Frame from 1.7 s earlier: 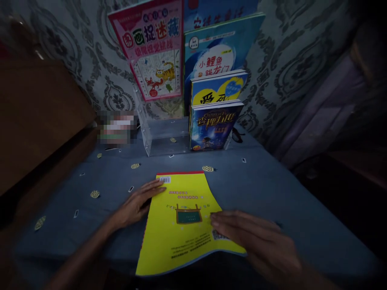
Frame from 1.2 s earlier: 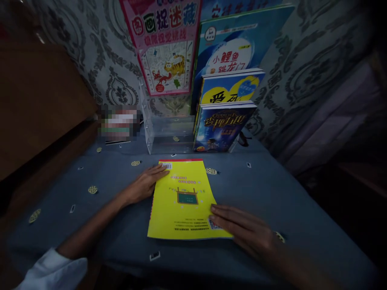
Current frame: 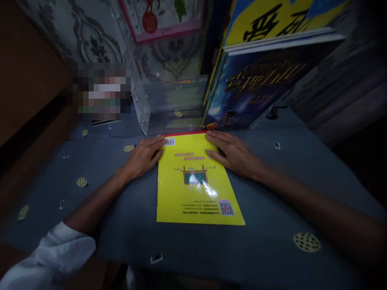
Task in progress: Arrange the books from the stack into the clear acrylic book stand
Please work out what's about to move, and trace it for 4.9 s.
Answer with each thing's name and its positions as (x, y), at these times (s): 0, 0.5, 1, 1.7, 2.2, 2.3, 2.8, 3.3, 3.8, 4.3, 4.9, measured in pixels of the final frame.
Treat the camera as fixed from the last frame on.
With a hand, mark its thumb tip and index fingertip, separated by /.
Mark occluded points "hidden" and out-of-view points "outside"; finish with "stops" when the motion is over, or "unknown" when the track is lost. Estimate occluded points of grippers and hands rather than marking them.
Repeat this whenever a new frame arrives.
left hand: (162, 151)/(168, 142) (175, 159)/(176, 142) (208, 151)/(215, 140) (207, 149)/(215, 142) (214, 157)/(214, 140) (213, 156)/(212, 139) (175, 147)/(173, 138) (188, 146)/(195, 139) (212, 145)/(218, 137) (213, 145)/(217, 140) (209, 144)/(215, 138)
right hand: (207, 152)/(201, 137) (206, 150)/(201, 137) (208, 151)/(205, 135) (221, 143)/(208, 129) (222, 141)/(207, 129) (220, 141)/(207, 130) (219, 142)/(206, 132) (226, 139)/(211, 129) (227, 140)/(213, 126) (224, 141)/(210, 129) (225, 142)/(209, 131)

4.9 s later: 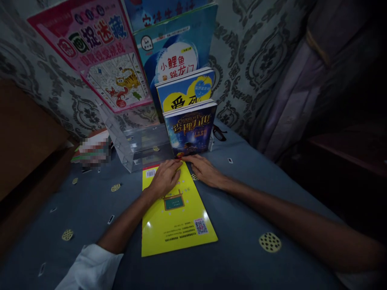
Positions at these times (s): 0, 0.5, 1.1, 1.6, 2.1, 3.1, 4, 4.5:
left hand: (179, 170)/(184, 164) (186, 182)/(192, 173) (192, 208)/(203, 196) (200, 233)/(210, 222) (200, 239)/(213, 228) (149, 179)/(153, 171) (148, 206)/(153, 197) (149, 239)/(158, 228)
right hand: (192, 166)/(178, 159) (192, 166)/(178, 160) (191, 166)/(179, 160) (191, 167)/(179, 161) (191, 167)/(179, 161) (182, 173)/(179, 165) stops

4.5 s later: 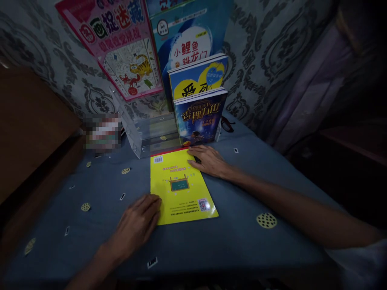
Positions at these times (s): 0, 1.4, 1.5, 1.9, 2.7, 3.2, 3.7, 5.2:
left hand: (158, 211)/(166, 204) (206, 226)/(207, 220) (210, 224)/(210, 219) (207, 196)/(207, 195) (183, 160)/(190, 156) stops
right hand: (189, 161)/(186, 153) (189, 160)/(186, 153) (189, 160)/(186, 153) (189, 160)/(186, 153) (193, 157)/(185, 153) (194, 163)/(186, 159) (207, 190)/(194, 182) (166, 244)/(150, 222)

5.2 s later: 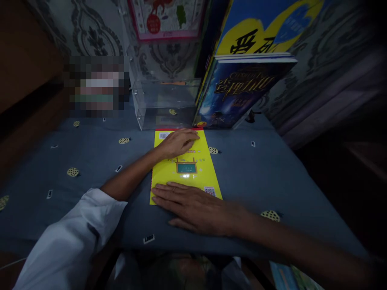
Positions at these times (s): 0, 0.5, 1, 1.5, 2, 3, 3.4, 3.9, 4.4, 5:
yellow workbook with red stripe: (186, 166) (186, 166) (186, 166) (185, 166) (188, 194) (199, 276) (189, 239) (198, 164) (186, 135) (182, 127)
left hand: (193, 142)/(200, 140) (194, 132)/(200, 134) (177, 142)/(181, 134) (165, 144)/(168, 135) (164, 162)/(170, 151) (150, 206)/(165, 195) (163, 210)/(172, 185) (174, 177)/(174, 161) (179, 158)/(173, 146) (175, 151)/(172, 143)
right hand: (167, 225)/(150, 201) (189, 158)/(180, 145) (195, 142)/(189, 133) (198, 148)/(191, 137) (213, 197)/(198, 179) outside (278, 250)/(244, 222) (223, 168)/(220, 173) (206, 144)/(201, 142) (204, 144)/(199, 138)

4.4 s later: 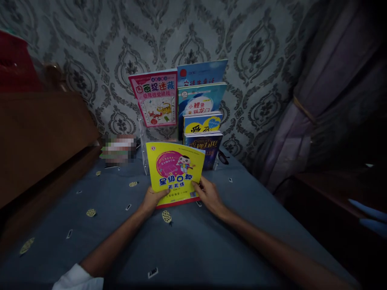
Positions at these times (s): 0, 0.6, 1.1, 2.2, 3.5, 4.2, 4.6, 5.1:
yellow workbook with red stripe: (175, 175) (173, 170) (173, 169) (175, 190) (182, 210) (181, 209) stops
left hand: (173, 190)/(170, 184) (170, 186)/(169, 183) (169, 185)/(168, 182) (155, 177)/(150, 169) (160, 188)/(162, 183) stops
right hand: (190, 181)/(188, 180) (188, 181)/(187, 178) (189, 182)/(187, 179) (193, 202)/(188, 198) (182, 187)/(179, 178) (188, 186)/(185, 177) (189, 199)/(187, 185) (206, 246)/(194, 204)

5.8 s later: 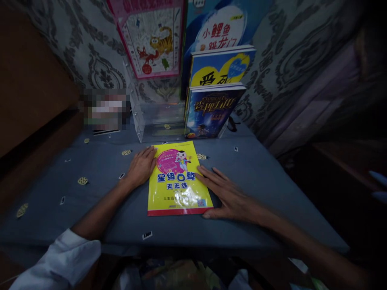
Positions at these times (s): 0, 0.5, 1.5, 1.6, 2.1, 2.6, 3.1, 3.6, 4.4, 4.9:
yellow workbook with red stripe: (177, 177) (160, 173) stops
left hand: (155, 158)/(157, 150) (142, 154)/(144, 148) (175, 149)/(180, 143) (176, 148)/(180, 143) (175, 149)/(181, 143) (175, 149)/(182, 142) (172, 147)/(178, 141) (181, 174)/(180, 156) (187, 206)/(194, 193) (187, 206)/(194, 194)
right hand: (203, 215)/(193, 174) (177, 210)/(175, 172) (174, 209)/(172, 171) (174, 209)/(172, 171) (175, 209)/(171, 172) (180, 202)/(173, 170) (176, 152)/(171, 143) (177, 154)/(173, 146) stops

